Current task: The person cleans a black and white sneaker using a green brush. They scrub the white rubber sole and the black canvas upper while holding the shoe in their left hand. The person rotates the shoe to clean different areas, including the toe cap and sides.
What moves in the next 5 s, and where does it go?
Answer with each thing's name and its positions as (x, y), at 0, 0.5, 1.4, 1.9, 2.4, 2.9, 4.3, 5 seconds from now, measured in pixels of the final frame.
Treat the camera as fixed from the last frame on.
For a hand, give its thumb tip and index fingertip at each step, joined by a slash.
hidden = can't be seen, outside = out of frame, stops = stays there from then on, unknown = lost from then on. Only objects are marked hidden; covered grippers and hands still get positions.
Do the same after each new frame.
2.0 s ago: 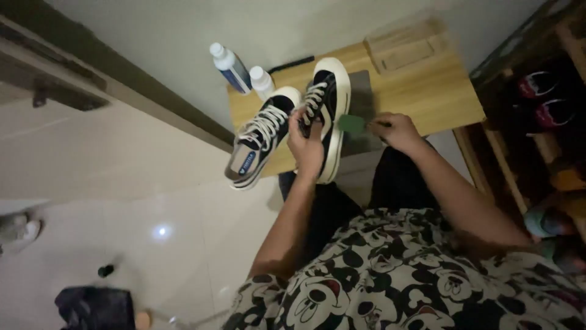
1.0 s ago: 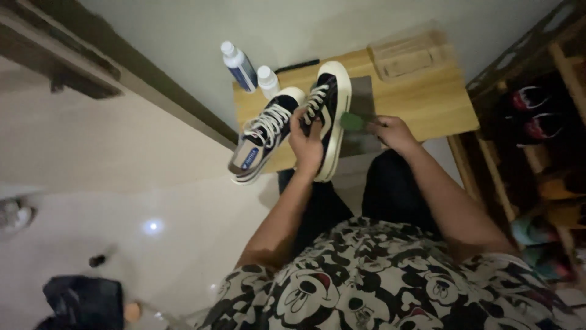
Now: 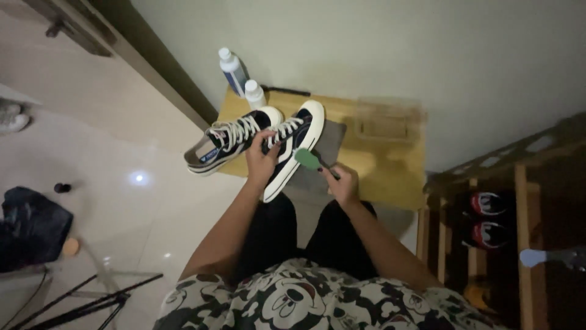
green brush: (314, 163) (317, 166) (323, 167) (333, 161) (346, 160) (359, 172) (361, 170) (313, 160)
left hand: (276, 142)/(273, 131) (278, 146)/(275, 135) (272, 145)/(267, 130) (270, 141)/(266, 129) (270, 143)/(265, 131) (271, 144)/(265, 131) (278, 170)/(263, 145) (263, 166)/(258, 154)
right hand: (322, 168)/(329, 180) (324, 173)/(328, 175) (326, 170)/(331, 178) (337, 174)/(334, 175) (331, 188)/(335, 181) (330, 217)/(336, 215) (364, 182)/(366, 179) (324, 171)/(322, 161)

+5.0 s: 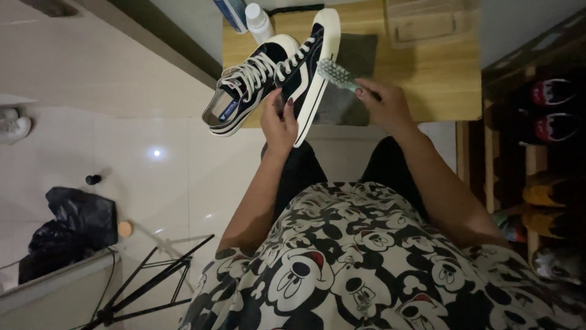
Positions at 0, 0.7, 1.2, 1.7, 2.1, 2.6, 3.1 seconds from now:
green brush: (345, 81) (330, 83) (339, 79) (336, 91) (409, 81) hidden hidden
right hand: (362, 91)/(356, 80) (354, 103)/(341, 85) (352, 97)/(355, 96) (352, 108)/(346, 101) (416, 104)/(417, 96) unknown

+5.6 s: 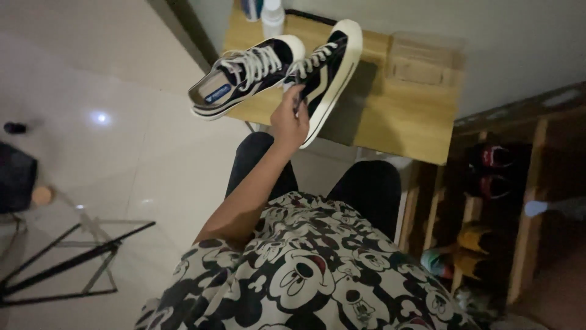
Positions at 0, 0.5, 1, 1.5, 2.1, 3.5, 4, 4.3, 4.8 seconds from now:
black and white sneaker: (323, 80) (331, 77) (336, 78) (336, 77) (334, 75) stops
green brush: hidden (379, 123) (363, 116) (429, 111) (431, 59) (437, 58) (439, 75) (441, 75) (436, 79)
right hand: (565, 125)/(580, 109) (385, 136)/(382, 140) (366, 132)/(368, 140) (410, 130)/(421, 120) (431, 91)/(438, 67) (429, 87)/(428, 91) (438, 93)/(443, 82) (435, 95)/(445, 82) (431, 98)/(444, 85)

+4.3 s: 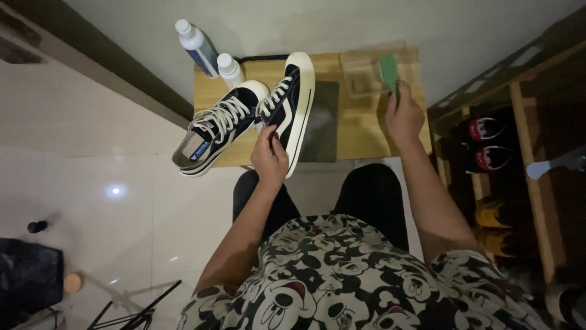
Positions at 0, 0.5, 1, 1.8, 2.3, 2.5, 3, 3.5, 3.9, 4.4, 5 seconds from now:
black and white sneaker: (290, 112) (291, 112) (291, 108) (306, 112) (305, 122) stops
green brush: (392, 78) (389, 82) (331, 127) (337, 128) (340, 145) (351, 175) (347, 129) (334, 125) (327, 110) (328, 108) (334, 124)
left hand: (274, 137)/(274, 126) (274, 137)/(275, 126) (273, 137)/(273, 125) (302, 140)/(292, 119) (318, 141)/(317, 115) (327, 144)/(316, 114) (325, 152)/(317, 114) (322, 148)/(320, 115) (327, 165)/(328, 126) (326, 163)/(327, 122) (325, 163)/(332, 127)
right hand: (393, 97)/(399, 83) (391, 100)/(398, 86) (335, 149)/(335, 142) (340, 144)/(337, 149) (343, 163)/(341, 162) (358, 189)/(361, 199) (353, 140)/(350, 139) (341, 136)/(337, 130) (334, 126)/(332, 117) (334, 121)/(334, 111) (343, 132)/(339, 131)

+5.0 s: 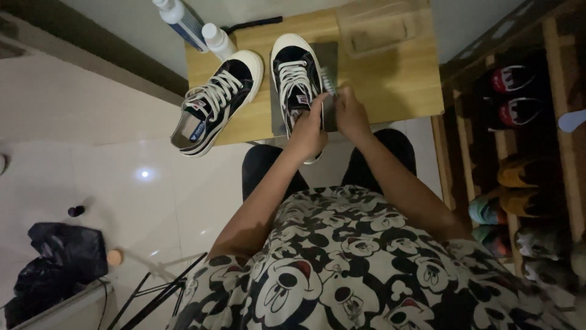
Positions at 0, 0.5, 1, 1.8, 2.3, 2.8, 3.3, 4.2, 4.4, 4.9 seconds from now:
black and white sneaker: (298, 93) (299, 93) (299, 94) (304, 93) (301, 93) (302, 90) (300, 89) (282, 96) (298, 92) (285, 93)
green brush: (330, 89) (333, 95) (333, 103) (330, 106) (331, 103) (330, 101) (331, 108) (317, 112) (317, 121) (300, 112)
left hand: (321, 132)/(325, 92) (320, 132)/(315, 84) (320, 132)/(317, 82) (325, 131)/(319, 77) (320, 134)/(311, 92) (316, 142)/(324, 101) (312, 143)/(311, 99) (271, 137)/(251, 98) (283, 132)/(264, 85) (292, 156)/(261, 123)
right hand: (340, 97)/(337, 96) (343, 106)/(341, 95) (344, 109)/(337, 115) (339, 121)/(335, 115) (341, 117)/(337, 117) (339, 116)/(335, 111) (343, 120)/(336, 113) (329, 128)/(325, 114) (330, 138)/(324, 126) (318, 126)/(309, 113)

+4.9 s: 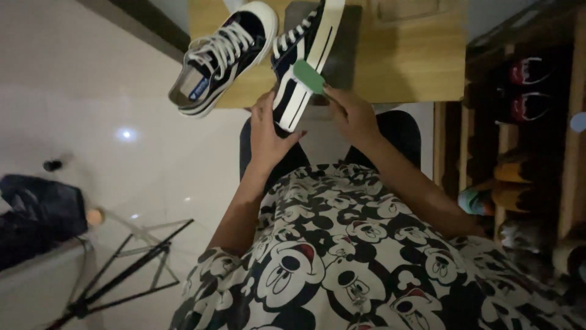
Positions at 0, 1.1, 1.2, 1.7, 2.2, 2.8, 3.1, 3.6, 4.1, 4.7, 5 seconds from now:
green brush: (316, 82) (321, 102) (312, 116) (313, 111) (323, 94) (318, 102) (315, 106) (298, 124) (303, 127) (310, 114) (310, 112)
left hand: (302, 130)/(272, 90) (296, 117)/(266, 90) (299, 115)/(267, 89) (300, 117)/(262, 92) (300, 117)/(263, 91) (297, 118)/(260, 93) (299, 117)/(261, 93) (296, 117)/(260, 94) (292, 114)/(264, 96) (297, 115)/(262, 92) (298, 116)/(263, 94)
right hand: (333, 101)/(325, 85) (341, 117)/(335, 101) (333, 129)/(324, 115) (332, 126)/(327, 112) (342, 111)/(336, 95) (335, 117)/(329, 102) (334, 119)/(326, 106) (319, 132)/(318, 125) (320, 134)/(322, 137) (328, 120)/(332, 128) (329, 124)/(327, 125)

